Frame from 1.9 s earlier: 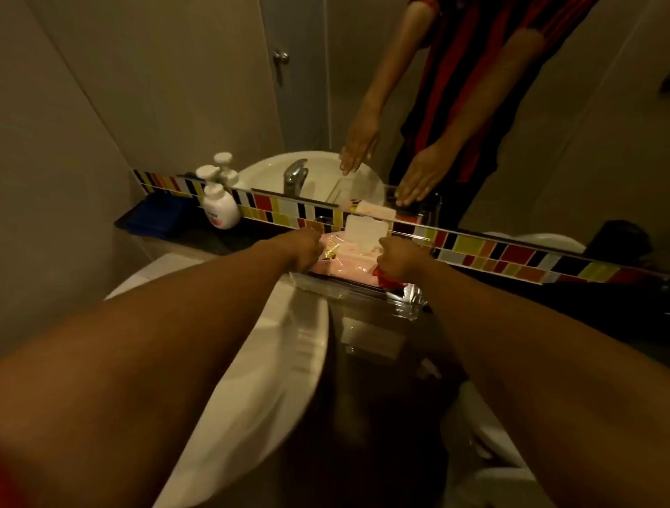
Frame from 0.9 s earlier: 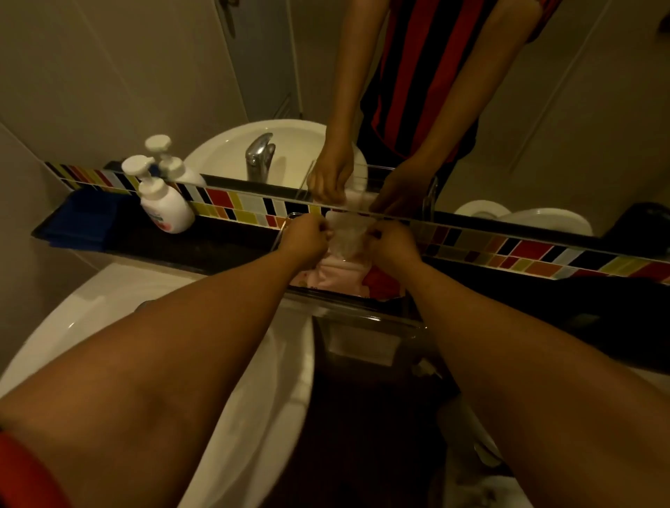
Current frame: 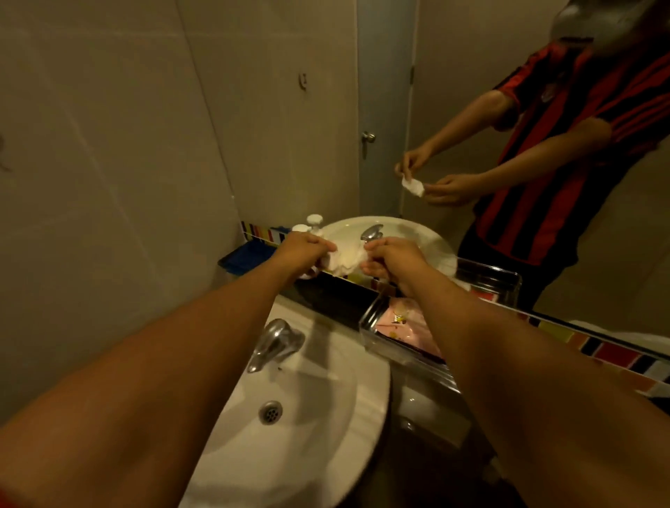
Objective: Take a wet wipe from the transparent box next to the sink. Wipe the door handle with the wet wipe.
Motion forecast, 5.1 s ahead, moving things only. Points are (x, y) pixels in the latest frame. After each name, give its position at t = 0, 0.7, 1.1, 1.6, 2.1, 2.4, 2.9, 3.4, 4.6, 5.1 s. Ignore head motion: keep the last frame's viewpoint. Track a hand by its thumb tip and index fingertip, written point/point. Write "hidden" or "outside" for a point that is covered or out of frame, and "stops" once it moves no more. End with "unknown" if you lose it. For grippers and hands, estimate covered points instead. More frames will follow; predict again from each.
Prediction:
white wet wipe: (347, 259) (7, 399) outside outside outside outside outside outside outside outside
left hand: (332, 248)/(335, 252) outside outside outside outside outside outside outside outside outside
right hand: (373, 256)/(365, 250) (67, 399)/(63, 389) outside outside outside outside outside outside outside outside

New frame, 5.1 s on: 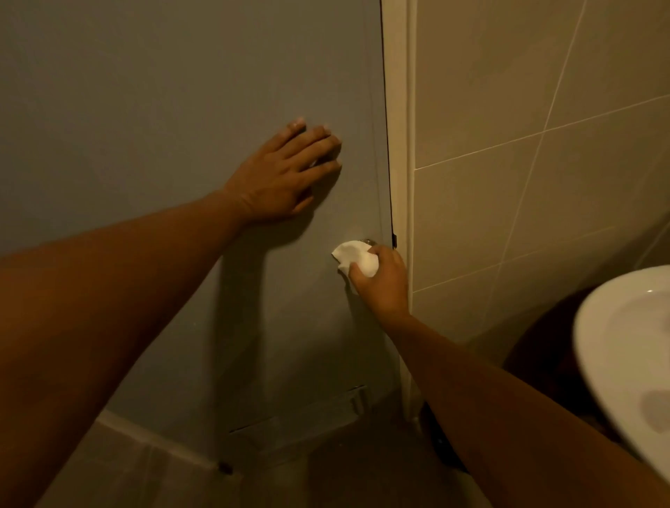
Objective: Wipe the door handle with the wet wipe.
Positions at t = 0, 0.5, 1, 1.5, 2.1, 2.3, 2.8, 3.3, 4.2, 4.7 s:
left hand: (314, 190)/(332, 157) (313, 188)/(337, 151) (315, 190)/(337, 152) (314, 189)/(337, 153) (314, 191)/(337, 152) (313, 189)/(337, 152) (317, 190)/(338, 152) (323, 191)/(344, 150) stops
right hand: (349, 263)/(368, 249) (368, 247)/(363, 257) (357, 258)/(365, 248) (359, 255)/(371, 250) (349, 259)/(361, 248) (349, 273)/(351, 257) (359, 250)/(364, 254) (350, 270)/(355, 255) (351, 263)/(359, 249) (361, 256)/(374, 249)

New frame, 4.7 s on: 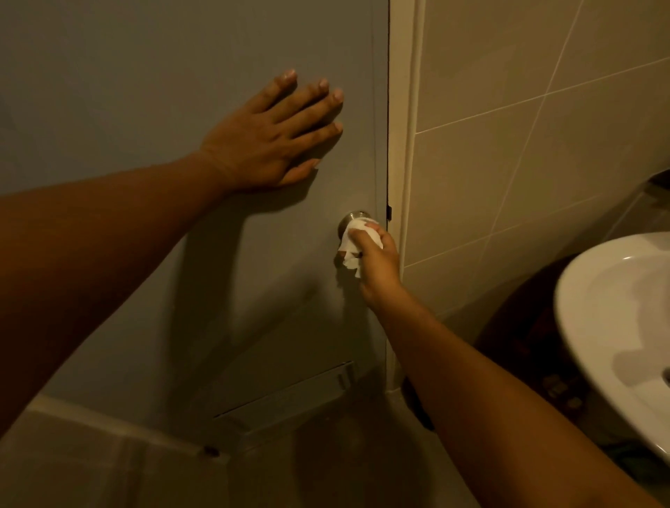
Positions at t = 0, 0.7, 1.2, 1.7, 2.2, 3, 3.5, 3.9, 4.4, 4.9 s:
white wet wipe: (358, 243) (363, 240) (373, 243) (375, 234) (373, 233) (364, 232) (359, 232) (362, 230) (368, 230) (367, 245)
left hand: (318, 159)/(342, 111) (344, 189)/(346, 160) (376, 244)/(364, 226) (392, 240)/(362, 222) (379, 230)/(354, 229) (383, 240)/(369, 228) (374, 226)/(354, 229) (382, 245)/(369, 223) (389, 236)/(362, 225) (364, 255)/(349, 237)
right hand: (357, 230)/(369, 223) (364, 262)/(372, 218) (405, 247)/(384, 226) (419, 196)/(392, 169) (399, 158)/(362, 133) (390, 156)/(358, 130) (390, 158)/(358, 130) (391, 160)/(358, 131) (394, 190)/(362, 162) (380, 245)/(373, 230)

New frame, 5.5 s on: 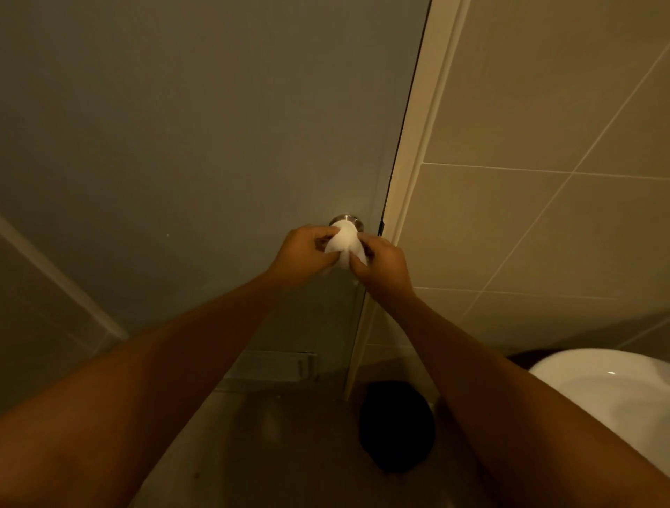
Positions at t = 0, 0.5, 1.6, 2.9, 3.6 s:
white wet wipe: (345, 243) (344, 244) (348, 239) (346, 268) (409, 350)
left hand: (338, 252)/(337, 229) (337, 257)/(338, 244) (340, 249)/(341, 228) (323, 275)/(317, 275) (387, 364)/(378, 361)
right hand: (347, 252)/(354, 236) (346, 250)/(350, 228) (356, 253)/(352, 253) (378, 286)/(373, 278) (448, 401)/(451, 396)

